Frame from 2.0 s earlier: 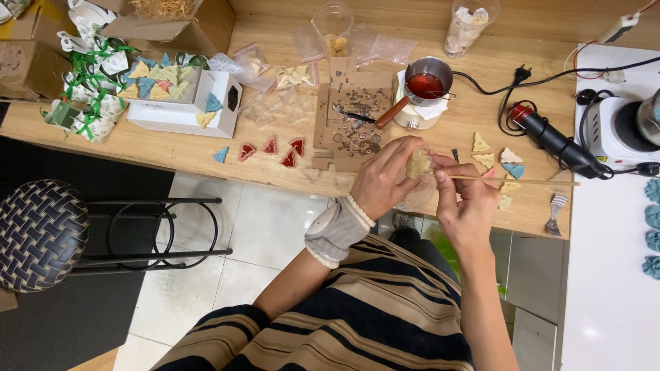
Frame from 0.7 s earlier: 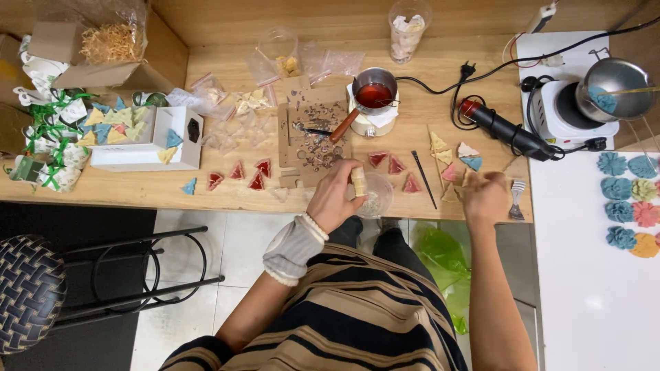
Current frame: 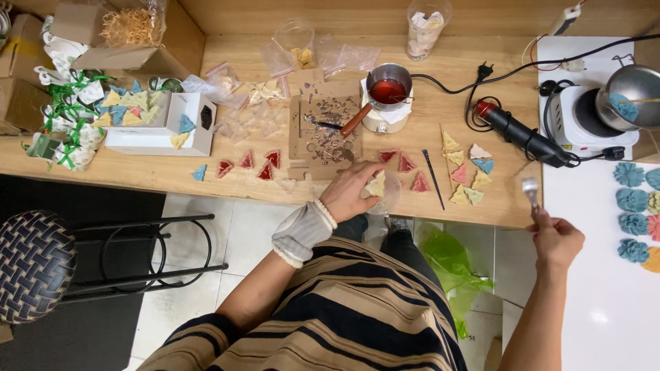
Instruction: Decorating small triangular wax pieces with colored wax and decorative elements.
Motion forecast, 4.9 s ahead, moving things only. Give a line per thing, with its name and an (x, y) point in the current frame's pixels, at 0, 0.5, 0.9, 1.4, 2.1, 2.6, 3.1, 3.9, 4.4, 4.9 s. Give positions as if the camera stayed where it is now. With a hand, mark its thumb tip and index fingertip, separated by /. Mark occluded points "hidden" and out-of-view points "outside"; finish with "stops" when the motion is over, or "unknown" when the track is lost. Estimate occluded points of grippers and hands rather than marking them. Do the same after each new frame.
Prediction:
small metal fork: (534, 202) (423, 205) (436, 206) (403, 196) (396, 219) (396, 208) (401, 216) (392, 212) (389, 208) (388, 208)
right hand: (537, 211)/(532, 222) (421, 197)/(422, 209) (429, 198)/(430, 211) (428, 196)/(427, 209) (423, 215)/(410, 213) (409, 215)/(410, 209) (419, 215)/(418, 202) (411, 220)/(405, 207) (404, 214)/(400, 209) (403, 214)/(399, 207)

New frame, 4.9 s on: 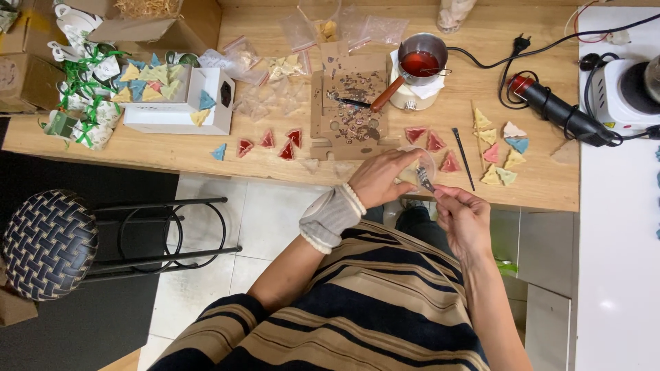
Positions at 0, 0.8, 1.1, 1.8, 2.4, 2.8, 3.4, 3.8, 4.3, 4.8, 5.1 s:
small metal fork: (431, 188) (434, 190) (440, 187) (437, 184) (450, 185) (444, 187) (435, 187) (433, 189) (434, 186) (434, 184) (441, 182)
yellow tree-shaped wax piece: (408, 174) (409, 172) (417, 175) (421, 180) (409, 168) (409, 171) (409, 176) (409, 176) (411, 176) (414, 179) (409, 174)
clear plastic tree mold: (408, 174) (409, 172) (417, 175) (421, 180) (409, 168) (409, 171) (409, 176) (409, 176) (411, 176) (414, 179) (409, 174)
left hand: (413, 188)/(424, 150) (411, 186)/(416, 149) (423, 187)/(409, 160) (427, 188)/(408, 166) (417, 180)/(411, 146) (410, 184)/(418, 144) (408, 189)/(426, 149) (407, 188)/(425, 150) (409, 187)/(425, 149) (411, 192)/(428, 155) (406, 188)/(423, 150)
right hand: (439, 195)/(434, 189) (440, 195)/(437, 190) (446, 189)/(446, 185) (442, 188)/(442, 185) (456, 187)/(456, 183) (451, 189)/(447, 185) (442, 192)/(437, 185) (439, 192)/(435, 185) (441, 190)/(437, 184) (445, 189)/(441, 181) (452, 182)/(448, 179)

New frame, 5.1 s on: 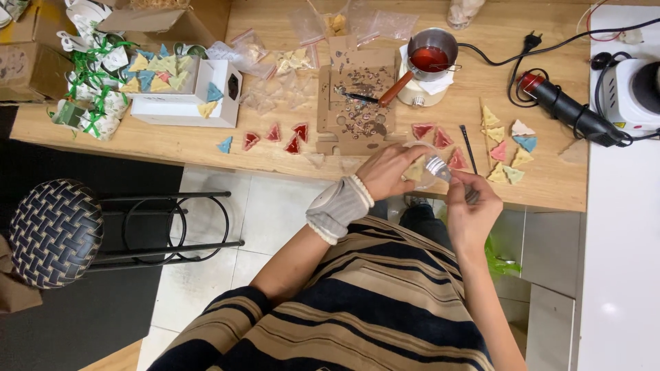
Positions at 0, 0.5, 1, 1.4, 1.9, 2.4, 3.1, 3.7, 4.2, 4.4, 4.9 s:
small metal fork: (449, 177) (452, 170) (505, 170) (546, 204) (543, 187) stops
yellow tree-shaped wax piece: (416, 170) (419, 167) (420, 161) (409, 149) (425, 161) (439, 159) (441, 163) (438, 159) (436, 158) (442, 166) (444, 165)
clear plastic tree mold: (416, 170) (419, 167) (420, 161) (408, 149) (425, 161) (438, 159) (440, 162) (437, 156) (434, 156) (430, 161) (358, 138)
left hand: (412, 184)/(430, 146) (412, 182)/(425, 150) (424, 183)/(422, 145) (411, 166)/(415, 134) (422, 181)/(429, 138) (434, 169)/(448, 143) (432, 151)/(431, 140) (428, 157)/(431, 138) (430, 162)/(441, 146) (428, 165)/(434, 151) (346, 135)/(353, 126)
right hand: (458, 179)/(455, 175) (456, 175)/(455, 170) (506, 177)/(505, 171) (554, 206)/(551, 202) (499, 163)/(497, 152) (451, 165)/(451, 157) (451, 165)/(450, 150) (439, 173)/(441, 160) (448, 169)/(448, 164) (455, 166)/(455, 163) (456, 164)/(456, 163)

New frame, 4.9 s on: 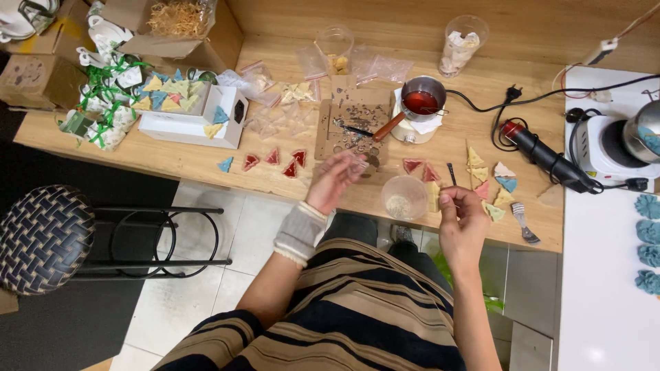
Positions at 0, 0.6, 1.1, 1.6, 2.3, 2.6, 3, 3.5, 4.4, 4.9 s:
small metal fork: (524, 224) (524, 224) (524, 224) (524, 224) (518, 224) (531, 235) (472, 191) (436, 192) stops
yellow tree-shaped wax piece: (434, 195) (434, 194) (418, 188) (413, 189) (402, 181) (405, 181) (418, 190) (410, 185) (411, 187) (409, 193)
left hand: (345, 161)/(352, 154) (302, 131)/(290, 130) (387, 166)/(413, 184) (394, 176)/(409, 179) (384, 167)/(406, 171) (391, 176)/(407, 170) (406, 188)/(423, 175) (403, 199)/(416, 180) (405, 201)/(416, 182) (407, 207)/(417, 188)
right hand: (445, 195)/(445, 194) (442, 195)/(443, 195) (429, 188)/(429, 184) (435, 195)/(443, 181) (521, 232)/(539, 245) (544, 239)/(542, 244) (489, 194)/(491, 197) (447, 187)/(440, 186) (450, 186)/(443, 188) (451, 187)/(445, 188)

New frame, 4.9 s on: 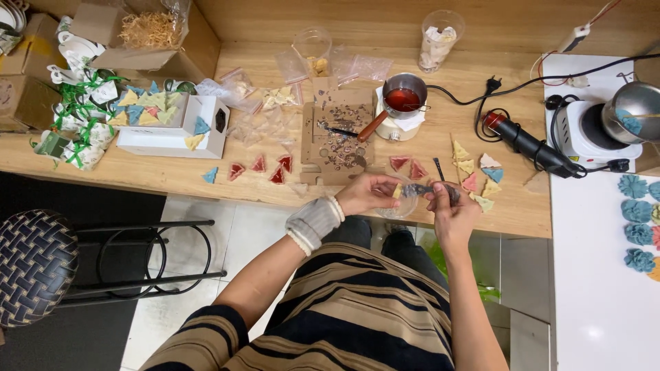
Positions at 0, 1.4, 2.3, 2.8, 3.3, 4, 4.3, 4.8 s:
left hand: (397, 206)/(405, 186) (392, 200)/(396, 182) (392, 197)/(394, 179) (393, 195)/(395, 177) (386, 194)/(391, 177) (388, 191)/(395, 175) (387, 193)/(395, 179) (391, 193)/(403, 181)
right hand: (439, 183)/(433, 185) (437, 193)/(428, 198) (439, 193)/(432, 198) (442, 194)/(434, 200) (439, 197)/(433, 201) (439, 194)/(432, 197) (440, 195)/(435, 200) (435, 193)/(429, 196)

